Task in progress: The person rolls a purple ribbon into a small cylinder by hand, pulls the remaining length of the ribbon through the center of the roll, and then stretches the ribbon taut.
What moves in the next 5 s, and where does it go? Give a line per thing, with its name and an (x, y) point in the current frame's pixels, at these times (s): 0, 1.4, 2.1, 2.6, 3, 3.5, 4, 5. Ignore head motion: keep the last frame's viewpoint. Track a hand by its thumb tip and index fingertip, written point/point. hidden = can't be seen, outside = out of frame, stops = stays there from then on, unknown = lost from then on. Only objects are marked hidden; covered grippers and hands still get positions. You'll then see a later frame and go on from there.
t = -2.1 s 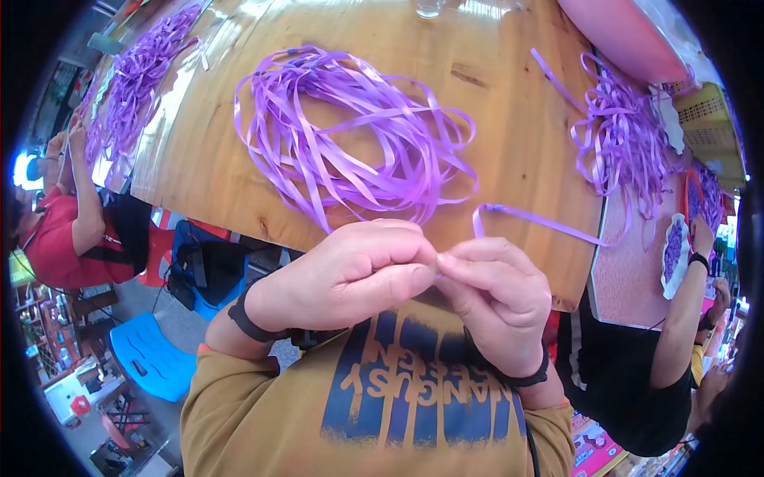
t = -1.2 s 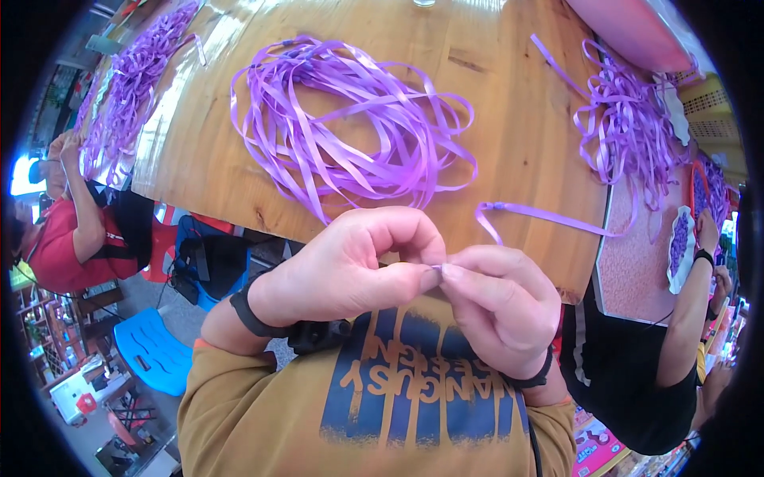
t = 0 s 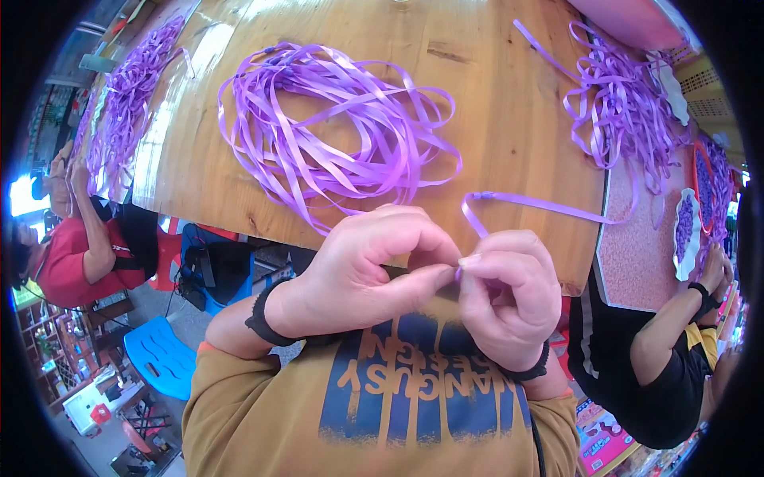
purple satin ribbon with bead: (475, 199) (470, 206) (471, 212) (479, 244) (481, 224) (492, 283) (348, 179) (417, 237)
left hand: (442, 276)/(445, 264) (395, 275)/(414, 261) (408, 300)/(421, 285) (339, 281)/(345, 280) (259, 143)/(263, 135) (463, 306)/(486, 292) (141, 187)/(145, 179) (164, 189)/(169, 180)
right hand: (463, 272)/(469, 259) (435, 291)/(440, 287) (437, 304)/(446, 304) (460, 291)/(458, 269) (534, 260)/(530, 235) (494, 294)/(498, 281) (695, 263)/(690, 258) (644, 254)/(639, 220)

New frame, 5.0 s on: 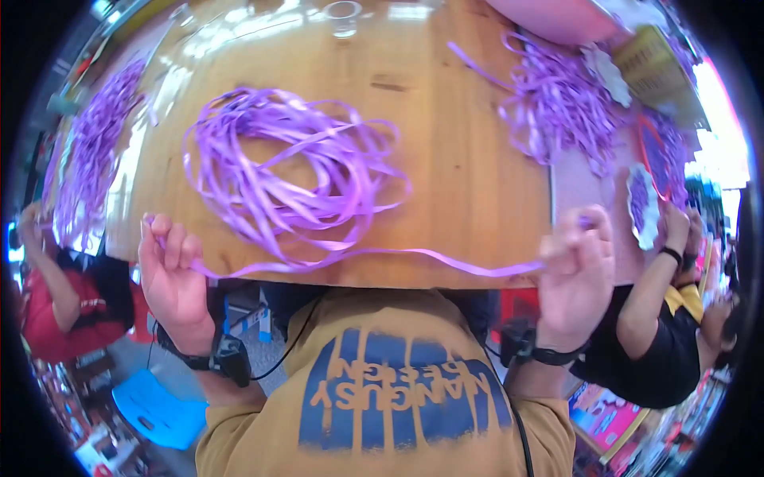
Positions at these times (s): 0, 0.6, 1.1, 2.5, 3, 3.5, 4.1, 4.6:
purple satin ribbon with bead: (382, 252) (459, 282) (468, 269) (451, 263) (454, 277) (455, 286) (450, 245) (430, 273)
left hand: (147, 230)/(151, 220) (437, 295)/(448, 285) (448, 278)/(454, 264) (449, 284)/(448, 269) (444, 305)/(446, 281) (443, 314)/(448, 293) (420, 302)/(439, 285) (418, 290)/(419, 273)
right hand: (594, 235)/(585, 206) (492, 288)/(475, 271) (488, 272)/(472, 260) (467, 275)/(451, 277) (447, 294)/(452, 288) (453, 301)/(454, 302) (440, 286)/(442, 297) (439, 288)/(428, 290)

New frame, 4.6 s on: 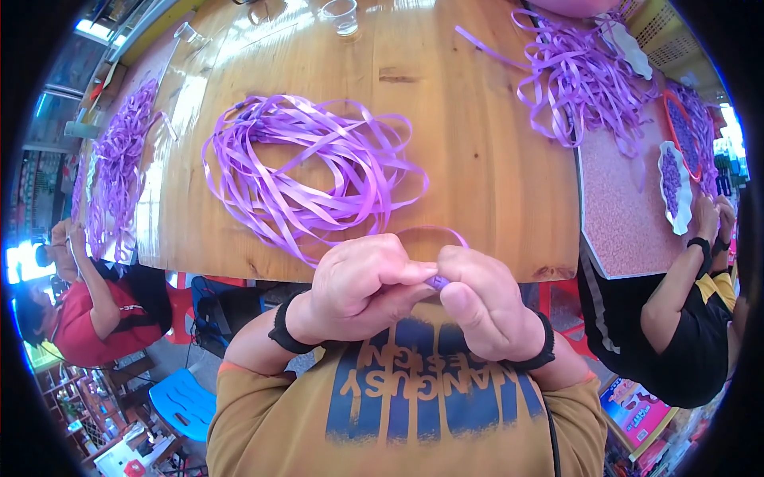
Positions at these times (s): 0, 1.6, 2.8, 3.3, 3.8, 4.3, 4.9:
purple satin ribbon with bead: (439, 274) (471, 280) (436, 231) (442, 231) (428, 236) (433, 239) (420, 241)
left hand: (430, 291)/(428, 275) (451, 294)/(462, 279) (436, 300)/(440, 290) (442, 298)/(444, 275) (435, 304)/(437, 290) (434, 295)/(433, 280) (421, 309)/(423, 290)
right hand: (446, 291)/(439, 291) (457, 325)/(463, 305) (445, 301)/(450, 318) (467, 274)/(461, 315) (443, 293)/(436, 326) (452, 267)/(422, 295) (437, 304)/(421, 322)

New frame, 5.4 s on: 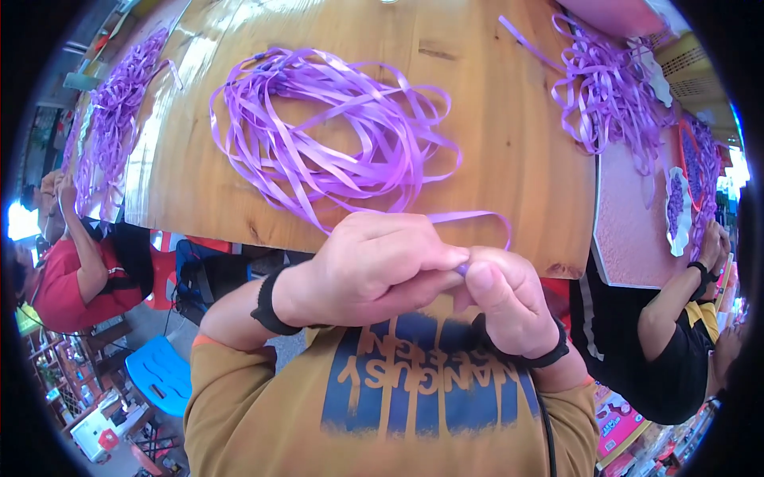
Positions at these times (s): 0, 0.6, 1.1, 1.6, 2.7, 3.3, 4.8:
purple satin ribbon with bead: (463, 216) (468, 215) (462, 222) (454, 225) (439, 228) (448, 228) (438, 226)
left hand: (447, 279)/(463, 266) (448, 260)/(454, 259) (443, 291)/(460, 281) (438, 287)/(447, 274) (442, 314)/(459, 302) (451, 277)/(457, 257) (433, 274)/(438, 260)
right hand: (480, 267)/(442, 295) (475, 264)/(468, 301) (475, 284)/(468, 330) (458, 280)/(456, 297) (484, 291)/(465, 332) (476, 260)/(450, 281) (438, 270)/(444, 263)

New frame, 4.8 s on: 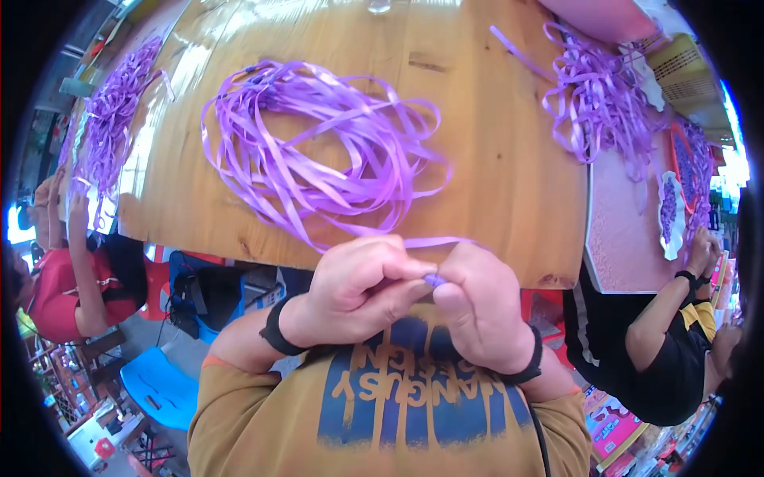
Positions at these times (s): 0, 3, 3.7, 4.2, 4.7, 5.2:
second purple satin ribbon with bead: hidden hidden (550, 179) (533, 280) (549, 278) (466, 258)
third purple satin ribbon: hidden hidden hidden (547, 167) (491, 193) (491, 193)
right hand: (427, 286)/(434, 279) (577, 171)/(577, 168) (535, 242)/(531, 211) (524, 367)/(529, 334) (684, 273)/(663, 287) (696, 253)/(681, 257)

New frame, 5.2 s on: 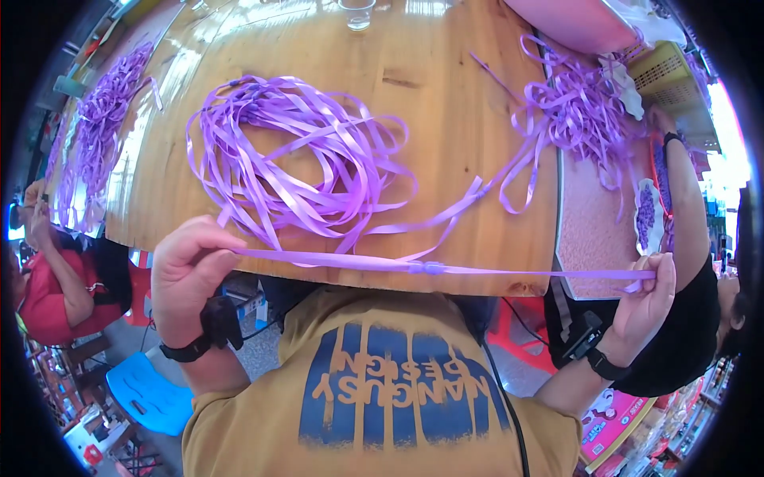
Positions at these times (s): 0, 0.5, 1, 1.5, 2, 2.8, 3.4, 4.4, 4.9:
second purple satin ribbon with bead: (427, 268) (458, 251) (523, 268) (515, 266) (515, 255) (502, 257) (457, 280) (481, 251) (490, 241)
third purple satin ribbon: (460, 206) (460, 206) (463, 199) (513, 121) (513, 121) hidden hidden hidden hidden
left hand: (236, 260)/(242, 251) (418, 337)/(426, 325) (421, 242)/(412, 220) (410, 0)/outside (362, 20)/(356, 15) (476, 300)/(485, 273) (400, 291)/(400, 305) (371, 287)/(374, 289) (401, 302)/(405, 297)
right hand: (670, 261)/(654, 265) (443, 344)/(428, 300) (586, 328)/(573, 310) (550, 307)/(543, 293) (542, 281)/(533, 281) (504, 307)/(494, 308) (451, 303)/(448, 293) (387, 297)/(388, 289) (424, 310)/(426, 303)

